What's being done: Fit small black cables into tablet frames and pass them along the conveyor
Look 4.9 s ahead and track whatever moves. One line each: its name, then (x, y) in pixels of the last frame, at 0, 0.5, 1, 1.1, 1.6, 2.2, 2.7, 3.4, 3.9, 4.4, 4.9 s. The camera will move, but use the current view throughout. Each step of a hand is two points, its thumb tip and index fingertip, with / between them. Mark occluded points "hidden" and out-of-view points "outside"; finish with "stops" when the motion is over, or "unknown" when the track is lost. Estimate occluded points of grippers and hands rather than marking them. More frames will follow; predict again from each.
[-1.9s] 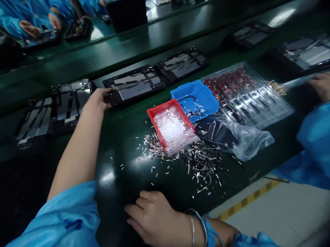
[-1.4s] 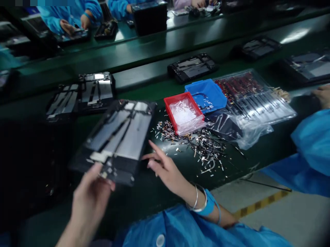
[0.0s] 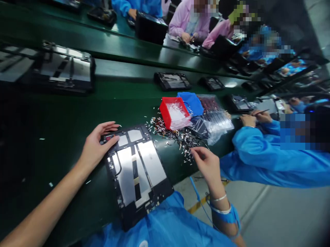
small black cable: hidden hidden hidden hidden (197, 126) (196, 123) (158, 132) (149, 130) (152, 135) (147, 139) (118, 167)
left hand: (121, 135)/(116, 124) (119, 133)/(117, 126) (119, 133)/(117, 127) (119, 133)/(118, 127) (135, 131)/(137, 121) (156, 139)/(162, 131) (158, 137)/(161, 137) (150, 131)/(152, 121) (148, 134)/(152, 117) (142, 141)/(145, 123) (104, 204)/(105, 185)
right hand: (190, 150)/(187, 151) (191, 144)/(190, 145) (191, 141)/(189, 140) (190, 140)/(189, 138) (196, 129)/(196, 122) (194, 124)/(196, 123) (160, 132)/(157, 133) (152, 131)/(147, 132) (174, 118)/(168, 115) (148, 136)/(144, 140) (118, 169)/(119, 167)

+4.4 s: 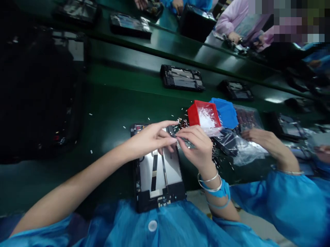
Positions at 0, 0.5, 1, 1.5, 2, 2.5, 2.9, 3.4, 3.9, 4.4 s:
small black cable: (176, 139) (143, 155) (142, 153) (144, 150) (144, 149) (144, 147) (143, 147) (143, 147) (143, 145) hidden
left hand: (174, 139)/(177, 122) (126, 183)/(132, 167) (132, 180)/(136, 168) (139, 179)/(142, 164) (141, 182)/(144, 165) (142, 185)/(144, 167) (142, 185)/(145, 168) (143, 185)/(145, 167) (144, 184)/(146, 167) (132, 167)/(133, 151)
right hand: (178, 136)/(173, 139) (143, 157)/(144, 155) (144, 153)/(143, 153) (145, 149)/(146, 149) (145, 148)/(145, 148) (144, 147)/(146, 148) (145, 147)/(146, 147) (144, 147)/(145, 147) (145, 144)/(145, 145) (175, 154)/(179, 151)

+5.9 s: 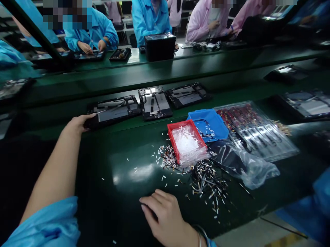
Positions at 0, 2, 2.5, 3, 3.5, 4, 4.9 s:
black tablet frame with silver panels: (114, 110) (137, 225) (137, 229) stops
small black cable: hidden (227, 206) (156, 188) (148, 178) (144, 175) (142, 171) (109, 221)
left hand: (91, 104)/(91, 106) (117, 177)/(117, 166) (159, 199)/(159, 195) (147, 182)/(150, 176) (145, 178)/(148, 158) (141, 173)/(146, 151) outside/(103, 242)
right hand: (145, 204)/(139, 205) (226, 203)/(229, 209) (155, 186)/(160, 185) (164, 164)/(160, 163) (146, 174)/(145, 173) (174, 150)/(172, 144) (109, 220)/(110, 215)

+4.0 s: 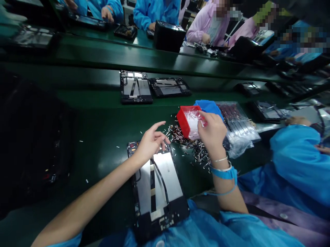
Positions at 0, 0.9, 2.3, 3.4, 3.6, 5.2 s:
black tablet frame with silver panels: (157, 189) (157, 189) (157, 189) (157, 189) (157, 189) (165, 87)
small black cable: (163, 138) (135, 174) (139, 166) (137, 163) (138, 162) hidden
left hand: (165, 138)/(166, 122) (121, 205)/(130, 190) (134, 207)/(141, 186) (134, 204)/(141, 185) (135, 198)/(141, 180) (166, 86)/(161, 77)
right hand: (195, 121)/(191, 117) (135, 173)/(136, 170) (139, 164)/(140, 165) (137, 162)/(138, 163) (137, 162)/(139, 162) (179, 161)/(172, 157)

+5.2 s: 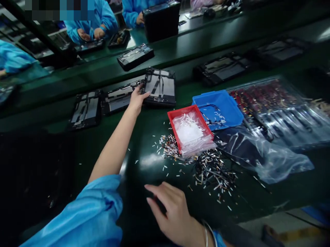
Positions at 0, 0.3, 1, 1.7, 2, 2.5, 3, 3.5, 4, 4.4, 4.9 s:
black tablet frame with silver panels: (120, 97) (122, 96) (121, 136) (121, 200) (133, 206) (143, 221) stops
small black cable: hidden hidden hidden hidden hidden hidden (226, 166) (169, 166) (149, 182) (148, 179) (141, 177)
left hand: (149, 91)/(142, 82) (115, 99)/(108, 92) unknown
right hand: (150, 198)/(143, 190) (149, 206)/(143, 207) (150, 189)/(145, 191) (145, 233)/(149, 196) outside/(166, 203) (207, 174)/(200, 173) (223, 163)/(228, 163) (170, 169)/(176, 169) (154, 183)/(150, 185) (153, 175)/(149, 178) (138, 180)/(138, 181)

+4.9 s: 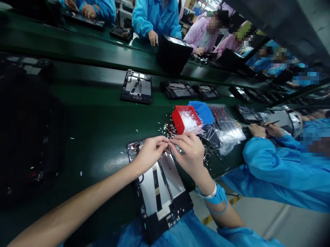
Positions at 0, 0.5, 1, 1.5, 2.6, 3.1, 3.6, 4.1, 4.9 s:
black tablet frame with silver panels: (159, 187) (159, 187) (159, 187) (159, 187) (159, 187) (159, 187) (159, 187) (159, 187) (141, 176)
small black cable: (169, 141) (167, 140) (164, 139) (155, 164) (142, 166) (140, 162) (140, 163) (140, 163) hidden
left hand: (169, 144)/(172, 146) (166, 142)/(170, 139) (164, 141)/(169, 136) (131, 168)/(136, 160) (124, 208)/(137, 192) (138, 213)/(144, 188) (139, 210)/(145, 190) (140, 208)/(145, 187) (122, 209)/(114, 180)
right hand: (170, 142)/(167, 144) (182, 128)/(178, 129) (190, 125)/(187, 121) (155, 162)/(153, 161) (142, 166)/(143, 165) (139, 163)/(141, 163) (141, 162)/(142, 164) (142, 162)/(142, 164) (162, 169)/(159, 158)

